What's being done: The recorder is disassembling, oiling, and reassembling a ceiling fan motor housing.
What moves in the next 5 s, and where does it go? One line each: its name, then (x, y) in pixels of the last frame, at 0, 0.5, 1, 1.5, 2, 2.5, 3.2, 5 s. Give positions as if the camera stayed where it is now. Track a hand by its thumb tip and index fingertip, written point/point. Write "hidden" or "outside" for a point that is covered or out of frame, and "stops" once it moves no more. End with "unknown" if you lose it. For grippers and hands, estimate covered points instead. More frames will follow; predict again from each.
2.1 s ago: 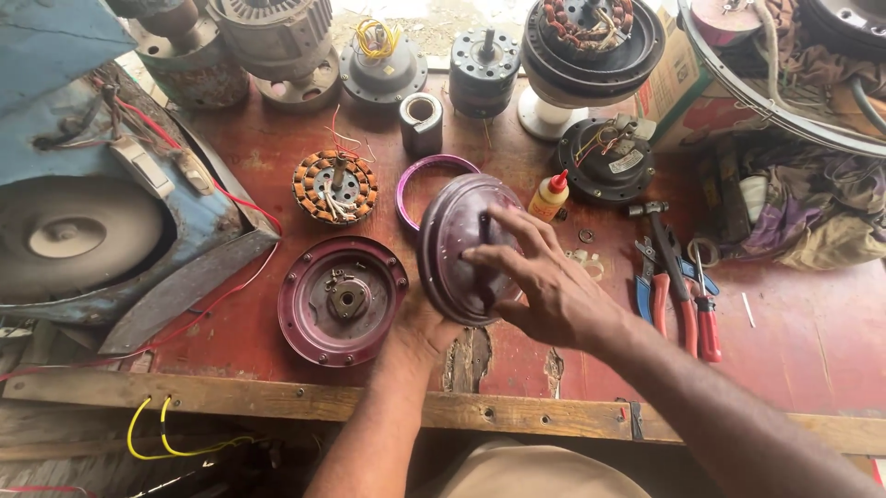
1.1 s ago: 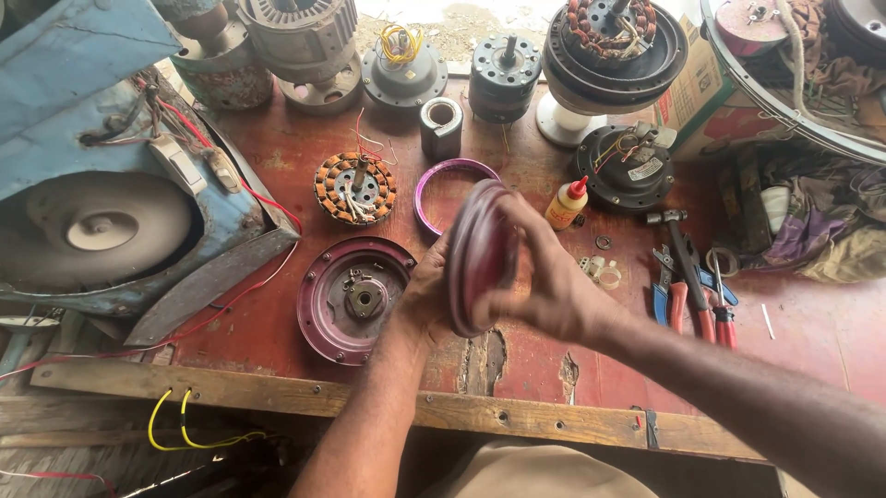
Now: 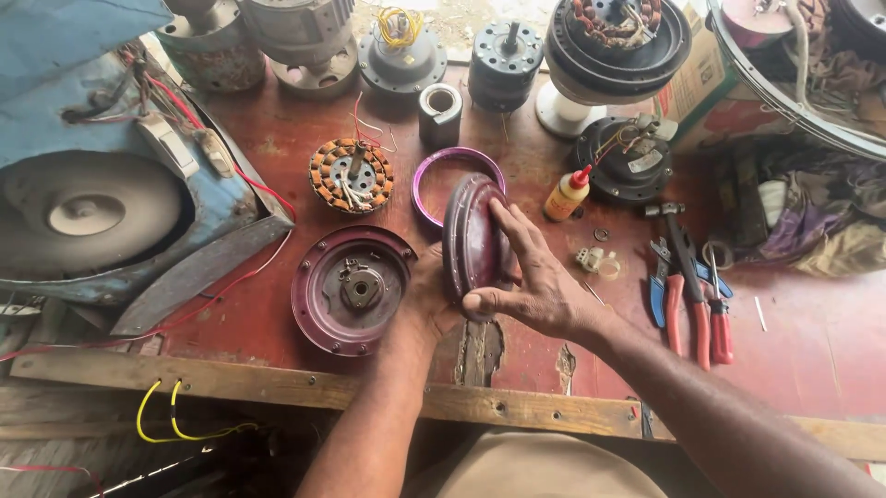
maroon domed motor cover: (475, 246) (472, 252) (476, 255) (461, 216) (447, 220) (436, 226) (435, 238) (478, 267)
left hand: (469, 240)/(496, 238) (463, 258)/(483, 259) (474, 261)/(498, 253) (471, 250)/(497, 238) (433, 297)/(453, 280) (428, 308)/(447, 286) (466, 253)/(485, 217) (465, 280)/(486, 259)
right hand: (474, 308)/(498, 201) (499, 301)/(461, 257) (491, 317)/(488, 187) (495, 195)/(555, 222) (531, 260)/(533, 285) (537, 268)/(534, 288) (495, 296)/(488, 237) (493, 306)/(492, 194)

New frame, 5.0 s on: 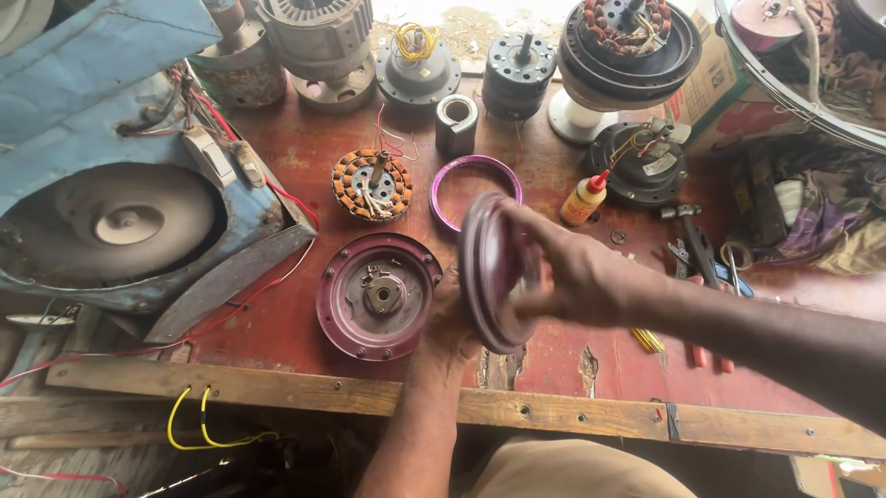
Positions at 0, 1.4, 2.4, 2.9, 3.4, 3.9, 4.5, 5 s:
maroon domed motor cover: (500, 273) (436, 235) hidden hidden hidden (521, 235) (532, 274) (497, 223)
left hand: (488, 286)/(507, 265) (453, 353)/(468, 336) unknown
right hand: (517, 311)/(512, 201) (526, 325)/(528, 321) (530, 329)/(532, 324) (531, 329)/(532, 323) (531, 320)/(535, 292) (511, 290)/(528, 208) (594, 265)/(567, 265) (603, 290)/(585, 289)

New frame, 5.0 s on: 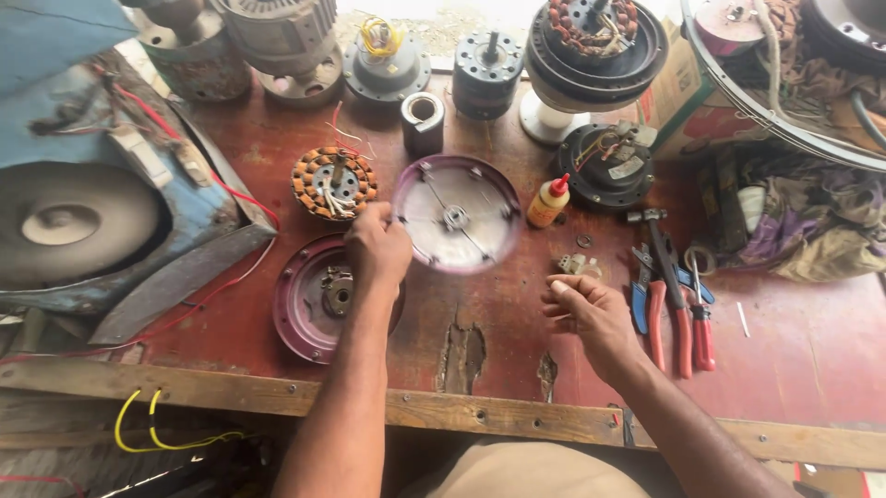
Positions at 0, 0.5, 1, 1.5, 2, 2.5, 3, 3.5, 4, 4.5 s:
maroon domed motor cover: (455, 214) (454, 192) stops
maroon flanged motor cover with hub: (330, 299) (330, 299) (338, 296) (460, 304) (475, 304) stops
left hand: (393, 226)/(391, 209) (364, 209)/(356, 201) (288, 286)/(288, 270) (405, 281)/(407, 268) (446, 274)/(455, 273) (458, 282)/(458, 282) (460, 277)/(457, 279) (458, 277)/(458, 278) stops
right hand: (567, 283)/(551, 282) (573, 253)/(573, 246) (406, 288)/(408, 275) (525, 314)/(522, 305) (504, 281)/(495, 268) (492, 282)/(487, 272) (493, 286)/(489, 272) (509, 279)/(507, 272) (599, 231)/(595, 223) (490, 269)/(485, 264)

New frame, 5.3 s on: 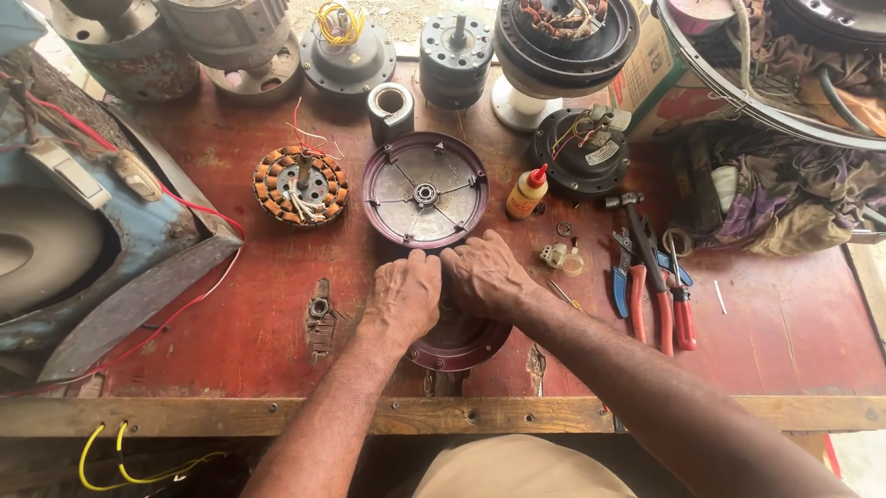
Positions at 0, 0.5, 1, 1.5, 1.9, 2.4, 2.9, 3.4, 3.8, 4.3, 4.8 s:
maroon flanged motor cover with hub: (454, 313) (454, 313) (454, 313) (454, 313) (454, 313) (446, 311) (446, 310) (460, 316) (464, 305) (428, 307) (440, 300)
bunch of small screws: hidden hidden (572, 239) (583, 225) (559, 228) stops
left hand: (422, 289)/(426, 276) (426, 280)/(428, 275) (549, 231)/(548, 233) (568, 235)/(565, 228) (412, 248)/(409, 255) (405, 306)/(405, 318) (376, 271)/(379, 273) (433, 304)/(438, 295) (470, 339)/(454, 282) (436, 323)/(446, 293) (398, 298)/(428, 276)
right hand: (451, 281)/(459, 274) (466, 276)/(468, 270) (584, 229)/(586, 227) (588, 226)/(585, 219) (516, 273)/(516, 265) (481, 309)/(480, 297) (500, 302)/(501, 276) (511, 299)/(505, 272) (502, 294)/(500, 259) (454, 263)/(443, 236) (462, 362)/(459, 258)

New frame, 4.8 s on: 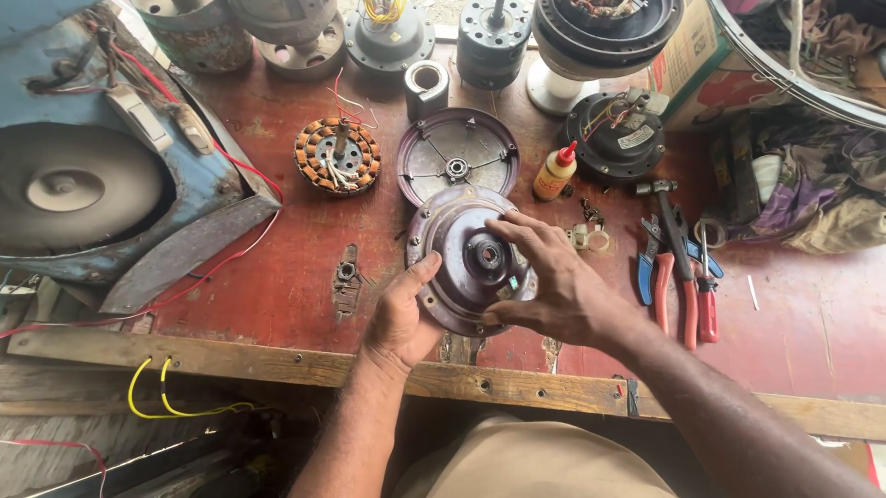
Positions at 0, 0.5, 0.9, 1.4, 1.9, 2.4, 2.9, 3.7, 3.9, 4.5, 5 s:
maroon flanged motor cover with hub: (472, 260) (461, 275) (472, 270) (466, 272) (458, 272) (454, 270) (458, 257) (473, 233) (476, 231) (465, 258) (475, 252)
red screwdriver handle: (706, 311) (706, 311) (706, 311) (706, 311) (706, 311) (706, 311) (706, 311) (727, 312) (732, 312) (763, 277) (530, 290)
steel screwdriver shaft: (703, 250) (703, 250) (703, 250) (703, 250) (703, 250) (703, 250) (703, 250) (703, 250) (716, 252) (739, 222) (499, 275)
left hand: (433, 256)/(462, 240) (372, 236)/(454, 213) (381, 240)/(419, 209) (371, 238)/(407, 222) (359, 237)/(398, 222) (352, 239)/(399, 220) (379, 225)/(430, 201) (449, 220)/(461, 191) (453, 220)/(461, 188) (421, 241)/(423, 220) (478, 266)/(487, 249)
right hand: (489, 321)/(493, 223) (475, 340)/(464, 225) (470, 327)/(488, 208) (490, 247)/(505, 237) (508, 240)/(523, 280) (512, 239)/(516, 265) (504, 249)/(509, 276) (680, 269)/(674, 261) (718, 273)/(736, 267) (734, 277)/(738, 256) (511, 286)/(499, 274)

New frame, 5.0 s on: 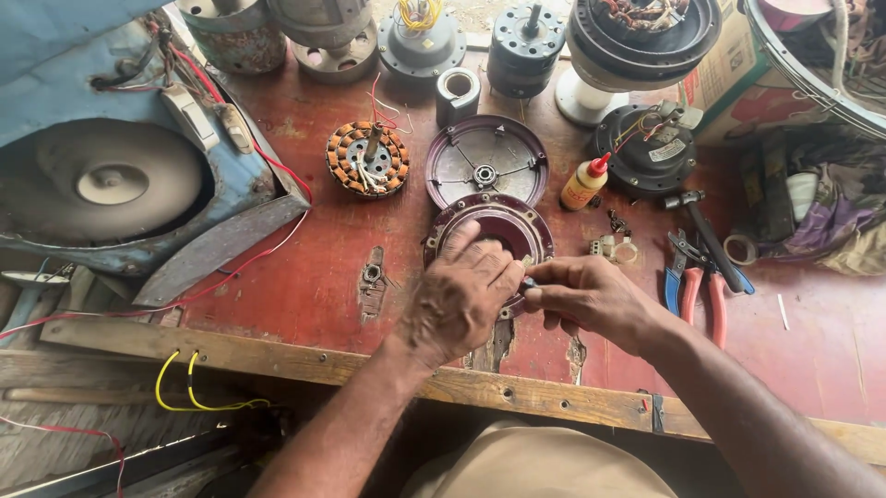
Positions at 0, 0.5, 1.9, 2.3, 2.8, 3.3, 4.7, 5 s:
maroon flanged motor cover with hub: (490, 246) (490, 246) (490, 246) (490, 246) (490, 246) (490, 246) (466, 250) (469, 252)
red screwdriver handle: (554, 296) (604, 269) (596, 271) (606, 271) (592, 283) (580, 287) (594, 272) (598, 296)
steel screwdriver shaft: (519, 281) (475, 247) (485, 213) (506, 222) (499, 240) (490, 244) (526, 239) (522, 267)
left hand: (501, 271)/(510, 254) (434, 255)/(432, 261) (506, 222)/(499, 213) (538, 240)/(539, 233) (508, 231)/(508, 238) (501, 238)/(503, 249) (457, 236)/(457, 220) (458, 239)/(454, 223)
right hand: (533, 292)/(519, 280) (584, 283)/(575, 270) (567, 284)/(560, 253) (565, 285)/(560, 249) (551, 285)/(559, 269) (535, 286)/(546, 270) (567, 274)/(570, 241) (567, 301)/(567, 278)

